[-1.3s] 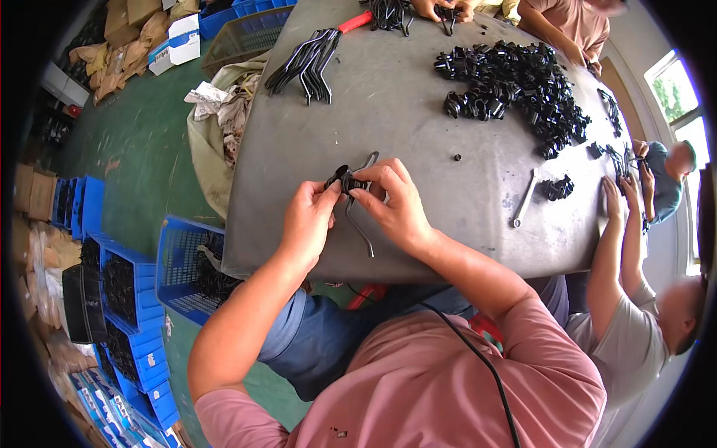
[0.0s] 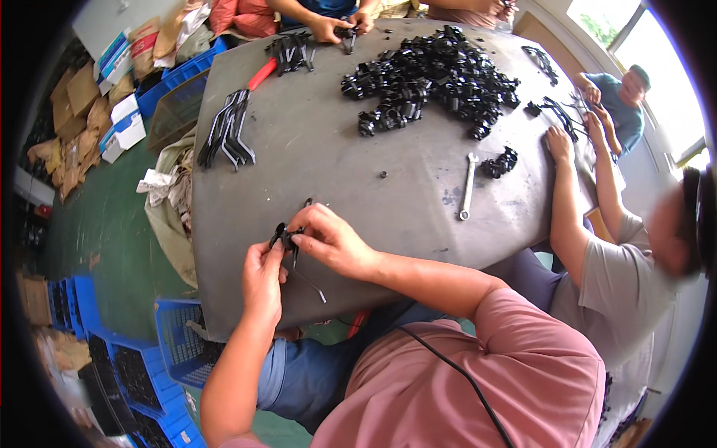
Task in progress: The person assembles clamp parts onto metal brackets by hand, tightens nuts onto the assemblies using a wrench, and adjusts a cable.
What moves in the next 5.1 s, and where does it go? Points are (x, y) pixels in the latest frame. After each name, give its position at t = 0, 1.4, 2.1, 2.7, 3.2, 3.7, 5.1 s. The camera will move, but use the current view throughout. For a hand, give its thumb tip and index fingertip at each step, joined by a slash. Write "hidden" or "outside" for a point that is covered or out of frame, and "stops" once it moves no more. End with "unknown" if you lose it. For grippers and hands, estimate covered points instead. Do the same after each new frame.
small black nut: (383, 175) (382, 177) (294, 232) hidden hidden hidden hidden
right hand: (300, 242)/(294, 230) (374, 184)/(377, 171) (297, 238)/(295, 228) (307, 233)/(312, 226) (308, 235)/(315, 230) (306, 228)/(319, 228) (308, 234)/(317, 235)

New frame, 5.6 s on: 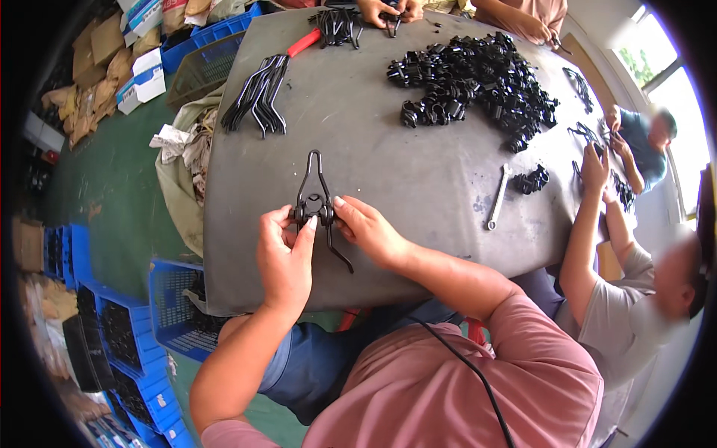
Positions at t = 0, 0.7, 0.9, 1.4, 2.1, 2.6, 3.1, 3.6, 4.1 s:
black wire bracket with clamp: (314, 209) (297, 205) (303, 205) (301, 207) (301, 208) (300, 209) (299, 205) (284, 194) hidden
silver combination wrench: (499, 197) (496, 203) (466, 207) (390, 206) (340, 250) (351, 151) (345, 183) (353, 126) (410, 173)
left hand: (309, 223)/(292, 211) (290, 231)/(269, 211) (298, 231)/(271, 208) (300, 231)/(271, 203) (301, 238)/(278, 215) (299, 239)/(278, 219) (302, 236)/(282, 215) (284, 221)/(274, 207) (177, 329)/(169, 331)
right hand: (337, 200)/(337, 223) (498, 203)/(502, 176) (466, 198)/(452, 188) (373, 217)/(374, 211) (341, 246)/(331, 237) (339, 154)/(338, 161) (327, 200)/(328, 193) (352, 141)/(362, 156) (424, 180)/(430, 170)

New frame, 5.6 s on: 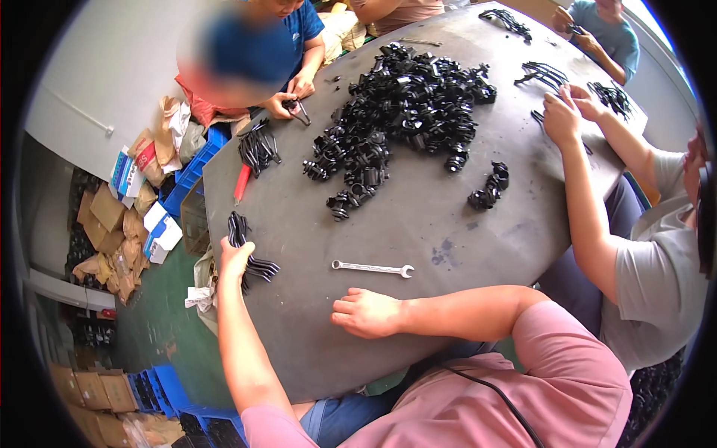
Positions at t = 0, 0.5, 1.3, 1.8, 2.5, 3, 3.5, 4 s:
bunch of black wire brackets: (244, 246) (261, 282) (251, 280) stops
black bent wire bracket: hidden hidden hidden (234, 322) (319, 312) (289, 312) stops
left hand: (250, 246)/(230, 236) (269, 285)/(244, 272) (240, 265)/(226, 262) (224, 310)/(221, 294) (363, 328)/(357, 312) (354, 310)/(323, 280) (353, 292)/(342, 273) (350, 295)/(337, 285)
right hand: (348, 326)/(344, 320) (353, 325)/(348, 321) (353, 317)/(346, 315) (375, 258)/(365, 244) (352, 209)/(347, 203) (350, 272)/(348, 272) (360, 281)/(370, 271) (364, 285)/(362, 280)

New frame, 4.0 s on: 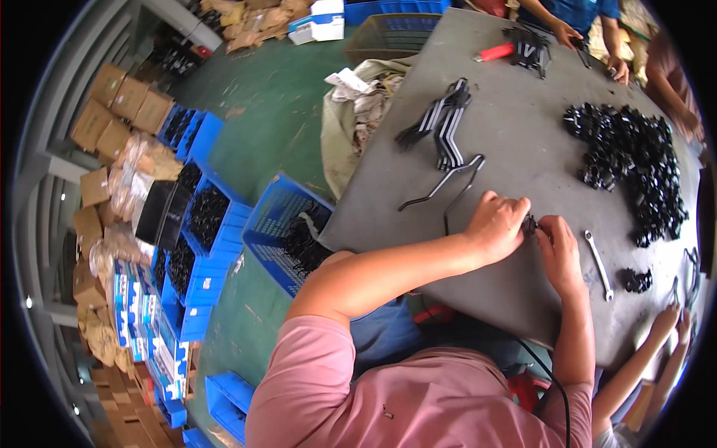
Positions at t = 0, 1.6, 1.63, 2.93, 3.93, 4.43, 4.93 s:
black bent wire bracket: (457, 185) (455, 179) (453, 178) (473, 210) (485, 235) stops
black metal clamp with bolt: (529, 224) (509, 211) (509, 210) (495, 216) (489, 221) stops
left hand: (518, 226)/(523, 209) (436, 212)/(443, 176) (436, 215)/(444, 180) (457, 221)/(455, 193) (476, 235)/(480, 213) (475, 234)/(473, 214) (475, 243)/(475, 217)
right hand: (540, 233)/(542, 228) (508, 232)/(517, 202) (508, 230)/(516, 201) (510, 227)/(507, 202) (498, 231)/(495, 207) stops

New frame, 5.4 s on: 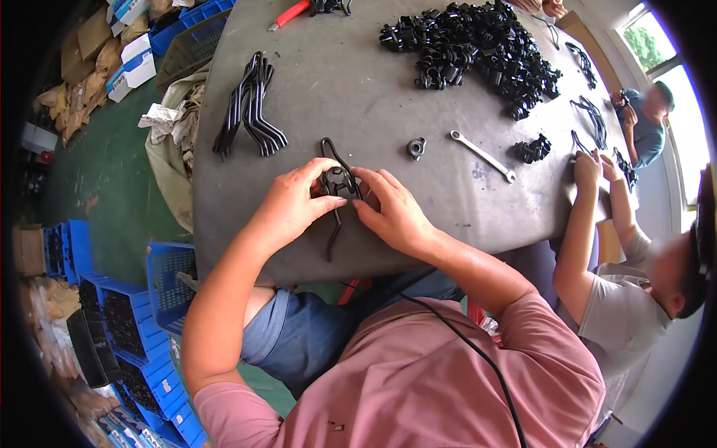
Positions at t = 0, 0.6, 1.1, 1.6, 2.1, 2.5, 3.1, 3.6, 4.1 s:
black bent wire bracket: (342, 193) (343, 194) (346, 191) (346, 191) (346, 193) (343, 189) (340, 192) (338, 191) (319, 190)
black metal clamp with bolt: (338, 183) (335, 182) (335, 181) (336, 180) (336, 183) (337, 182) (332, 183) (332, 181) (316, 184)
round black clamp plate: (416, 148) (410, 146) (361, 178) (356, 182) hidden hidden hidden hidden hidden
left hand: (340, 203)/(333, 170) (341, 202)/(335, 169) (341, 204)/(335, 169) (341, 204)/(335, 170) (343, 203)/(338, 167) (315, 211)/(297, 185) (305, 192)/(313, 196) (319, 201)/(304, 189) (318, 200)/(291, 180)
right hand: (361, 203)/(355, 167) (419, 152)/(418, 144) (370, 175)/(365, 166) (356, 177)/(353, 174) (343, 184)/(347, 178) (363, 175)/(363, 175) (351, 179)/(347, 167) (352, 179)/(347, 168) (336, 184)/(337, 170)

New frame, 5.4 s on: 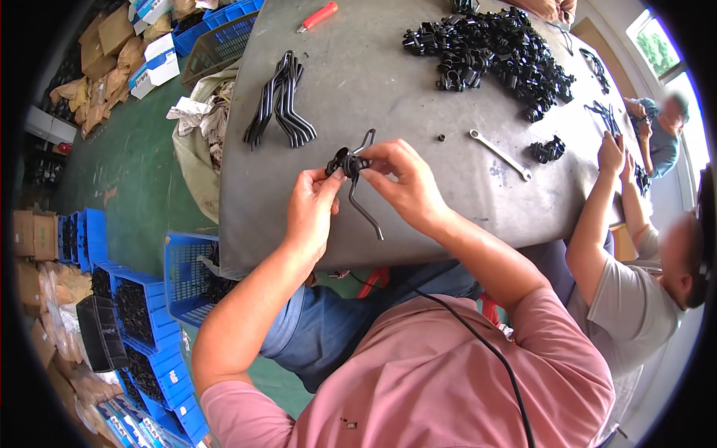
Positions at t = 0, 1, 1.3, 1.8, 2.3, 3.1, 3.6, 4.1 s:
grooved black clamp washer: (354, 166) (361, 166) (363, 169) (365, 173) (367, 172) stops
small black nut: (441, 138) (406, 151) (372, 167) (371, 172) (375, 170) stops
left hand: (339, 170)/(335, 173) (346, 170)/(338, 173) (349, 171)/(341, 175) (351, 175)/(340, 176) (351, 174)/(341, 175) (352, 175)/(339, 171) stops
right hand: (370, 175)/(368, 154) (408, 159)/(407, 149) (376, 176)/(376, 163) (376, 177)/(376, 168) (376, 180)/(383, 171) (380, 182)/(385, 175) (378, 171)/(387, 177) (388, 158)/(388, 179)

